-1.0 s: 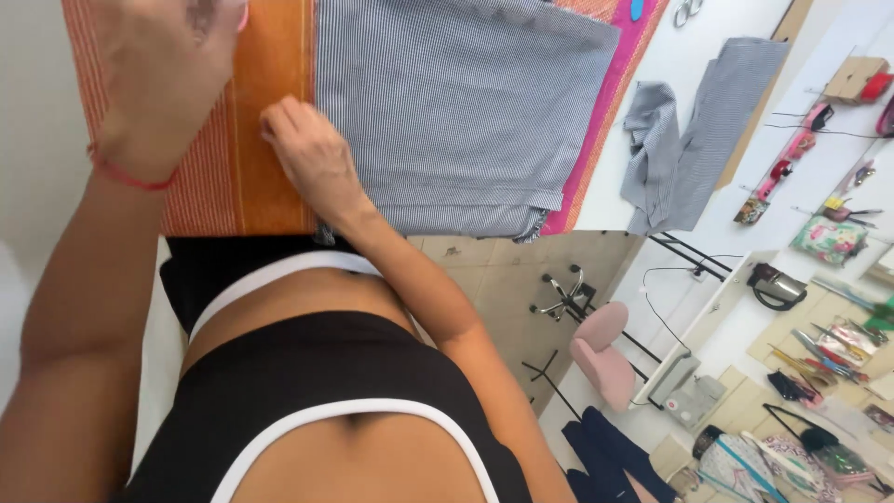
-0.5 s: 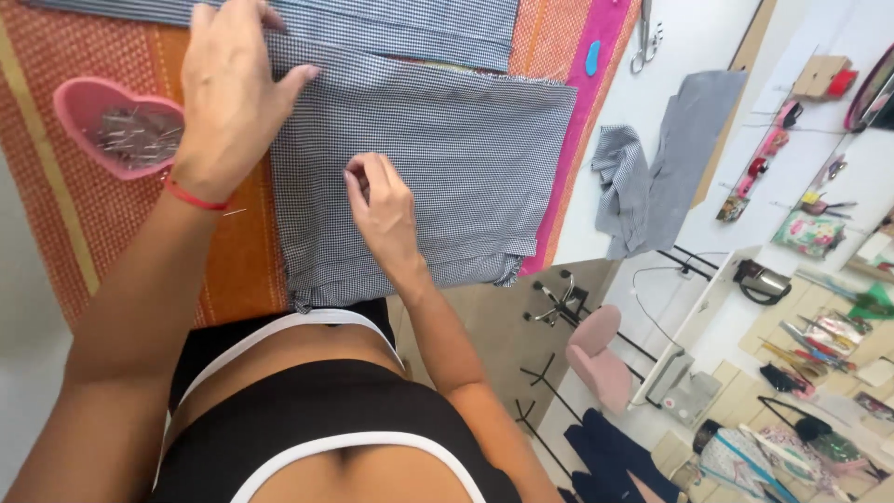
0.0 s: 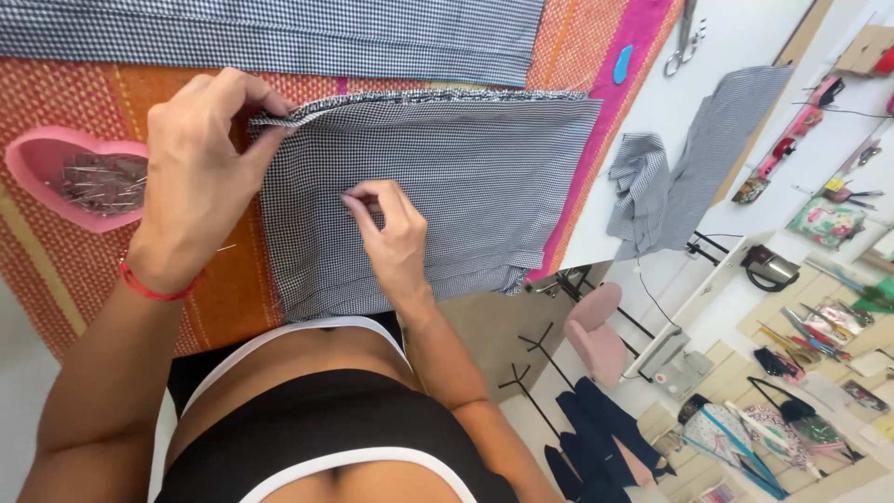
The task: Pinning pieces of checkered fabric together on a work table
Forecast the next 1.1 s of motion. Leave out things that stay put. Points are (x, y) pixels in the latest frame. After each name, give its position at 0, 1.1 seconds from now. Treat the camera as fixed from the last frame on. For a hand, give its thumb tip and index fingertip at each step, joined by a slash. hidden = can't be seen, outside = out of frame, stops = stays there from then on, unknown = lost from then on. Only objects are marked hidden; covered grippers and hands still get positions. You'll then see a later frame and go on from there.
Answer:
sewing pin: (344, 196) (295, 127)
left hand: (290, 122)/(280, 112) (285, 95)/(264, 91)
right hand: (345, 199)/(353, 196) (300, 133)/(304, 136)

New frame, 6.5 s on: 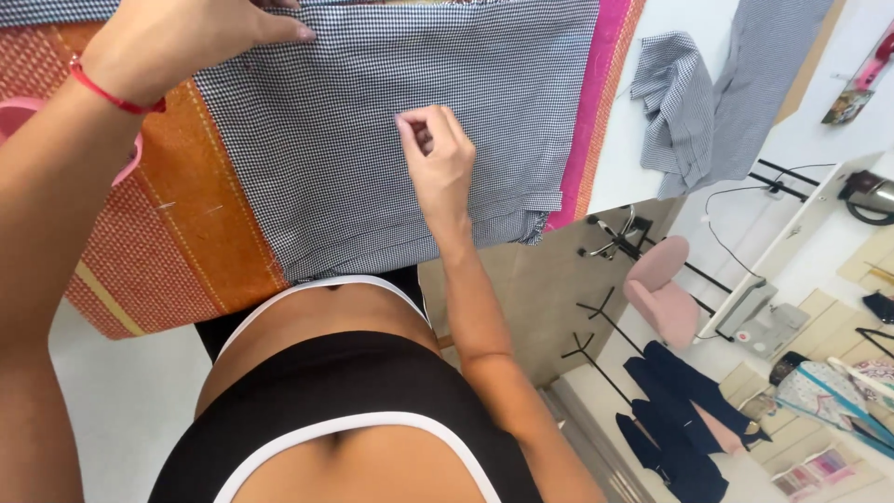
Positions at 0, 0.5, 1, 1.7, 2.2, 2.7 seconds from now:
sewing pin: (397, 116) (316, 50) (316, 55) (306, 57) hidden hidden
right hand: (398, 120)/(401, 120) (317, 59)/(320, 70) (317, 65)/(321, 73) (311, 69)/(316, 70) (287, 89)/(311, 100) (116, 140)/(114, 117)

